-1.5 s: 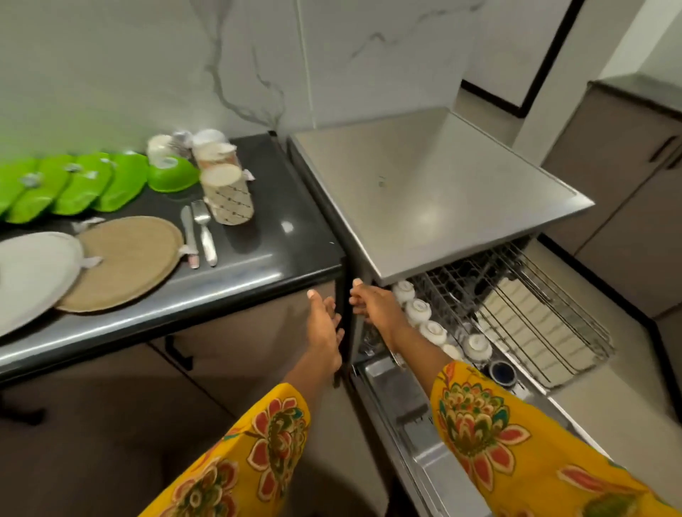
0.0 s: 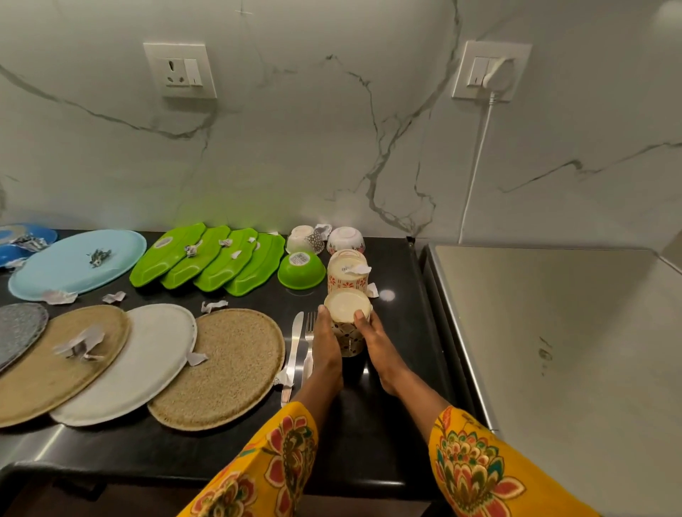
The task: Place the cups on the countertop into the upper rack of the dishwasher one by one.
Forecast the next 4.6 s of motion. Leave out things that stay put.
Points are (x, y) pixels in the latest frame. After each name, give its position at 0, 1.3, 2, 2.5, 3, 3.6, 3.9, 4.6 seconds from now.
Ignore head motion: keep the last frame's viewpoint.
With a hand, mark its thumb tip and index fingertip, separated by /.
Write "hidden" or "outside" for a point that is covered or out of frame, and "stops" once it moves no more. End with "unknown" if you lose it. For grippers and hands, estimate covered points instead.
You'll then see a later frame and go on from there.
cream mug with dark lattice pattern: (347, 321) outside outside outside outside outside outside outside
left hand: (325, 305)/(344, 304) outside outside outside outside outside outside outside
right hand: (349, 308)/(354, 302) outside outside outside outside outside outside outside

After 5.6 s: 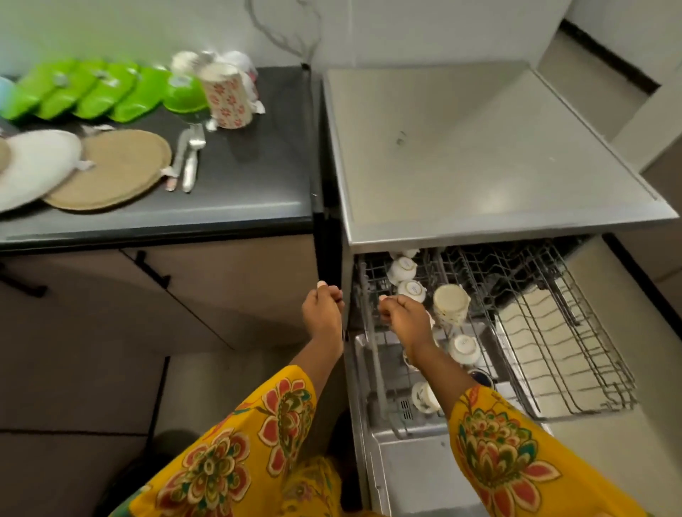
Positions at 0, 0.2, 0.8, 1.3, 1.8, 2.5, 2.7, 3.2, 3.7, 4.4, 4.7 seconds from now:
cream mug with red flowers: (226, 96) (226, 96) (226, 96) (226, 96) (227, 97) (236, 106) (237, 111) (240, 131) (273, 182) (386, 260) (447, 316)
left hand: (323, 284)/(339, 291) (265, 262)/(286, 266) (165, 163)/(190, 169) (167, 117)/(198, 128) (182, 80)/(203, 86) (194, 77)/(220, 84) (192, 79)/(217, 93) (191, 100)/(227, 112) (220, 149)/(266, 166) (348, 229)/(370, 240) (425, 289)/(442, 294)
right hand: (379, 299)/(377, 312) (327, 263)/(321, 276) (217, 155)/(214, 174) (213, 119)/(214, 137) (222, 79)/(239, 83) (235, 61)/(236, 85) (238, 69)/(240, 93) (240, 93)/(235, 115) (276, 149)/(266, 167) (410, 236)/(391, 248) (477, 296)/(463, 307)

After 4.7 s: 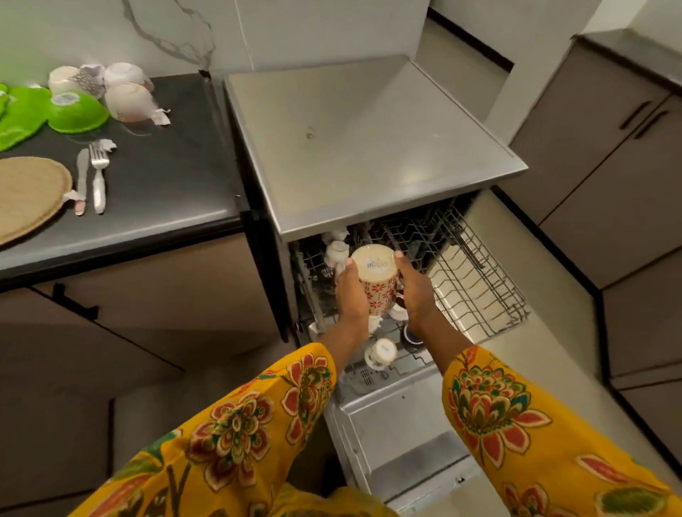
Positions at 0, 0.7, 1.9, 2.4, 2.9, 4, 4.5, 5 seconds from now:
cream mug with red flowers: (376, 278) (415, 269) hidden hidden (366, 248) stops
left hand: (352, 258)/(369, 260) (402, 258)/(411, 264) unknown
right hand: (394, 255)/(385, 266) (433, 253)/(425, 256) unknown

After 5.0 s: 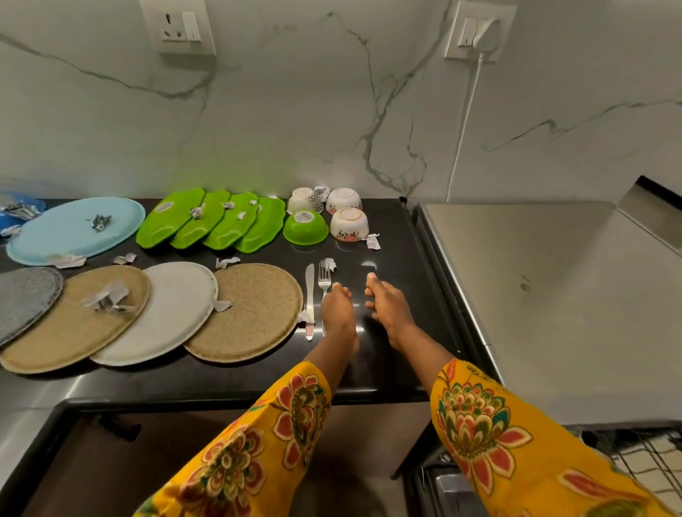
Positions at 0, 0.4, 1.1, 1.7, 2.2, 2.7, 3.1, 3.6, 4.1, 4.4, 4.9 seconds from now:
white floral bowl with orange-ringed base: (350, 224) (350, 224) (350, 224) (357, 241) (394, 334) (508, 426) outside outside outside outside outside
left hand: (338, 286)/(352, 291) (331, 249)/(343, 254) (336, 208)/(343, 220) (336, 221)/(346, 233) (366, 319)/(371, 316) (482, 411)/(471, 394) (592, 490)/(568, 463) outside outside outside outside
right hand: (369, 273)/(360, 293) (359, 241)/(355, 247) (357, 213)/(361, 210) (362, 235)/(371, 224) (400, 326)/(411, 308) (538, 434)/(530, 408) outside/(648, 499) outside outside outside outside

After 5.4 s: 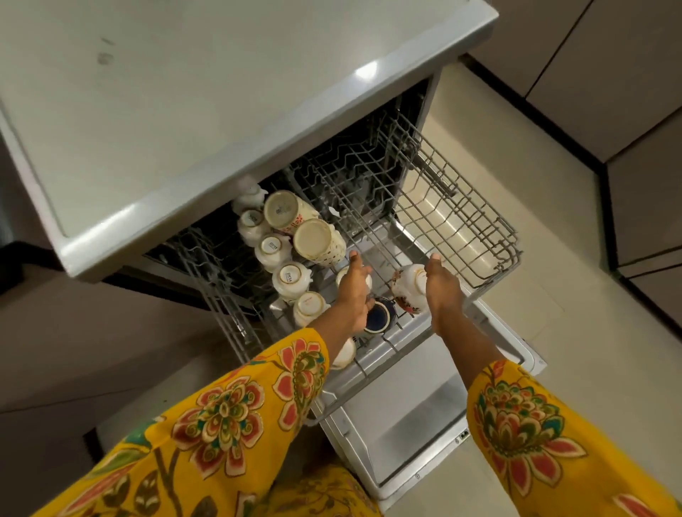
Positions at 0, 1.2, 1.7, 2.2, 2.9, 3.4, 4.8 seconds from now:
left hand: (357, 254)/(373, 267) outside outside outside outside outside outside
right hand: (438, 253)/(425, 266) outside outside outside outside outside outside

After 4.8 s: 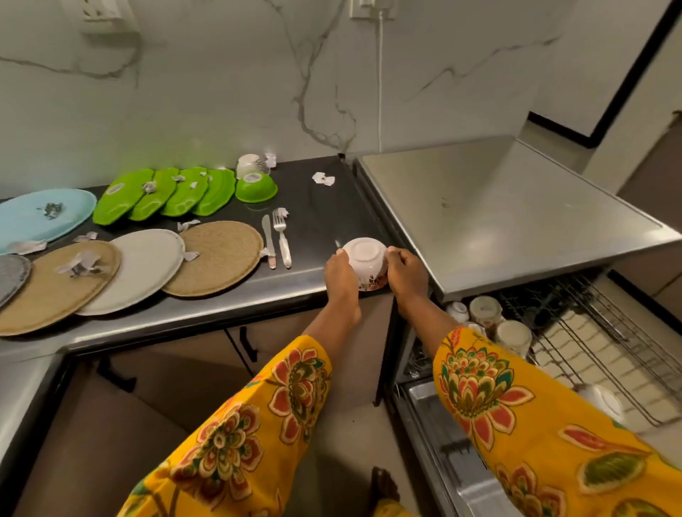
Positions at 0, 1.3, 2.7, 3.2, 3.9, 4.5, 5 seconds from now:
white bowl with pink floral rim: (365, 263) (578, 338) (572, 360) (569, 357) (569, 357) hidden hidden
left hand: (340, 253)/(352, 253) (563, 340)/(564, 327) (559, 352)/(554, 344) (546, 335)/(543, 340) (403, 317)/(415, 325) (281, 262)/(288, 264) (243, 210)/(254, 212)
right hand: (394, 249)/(386, 249) (605, 349)/(598, 339) (594, 350)/(582, 358) (584, 344)/(575, 352) (435, 316)/(432, 331) (316, 246)/(312, 260) (279, 198)/(278, 212)

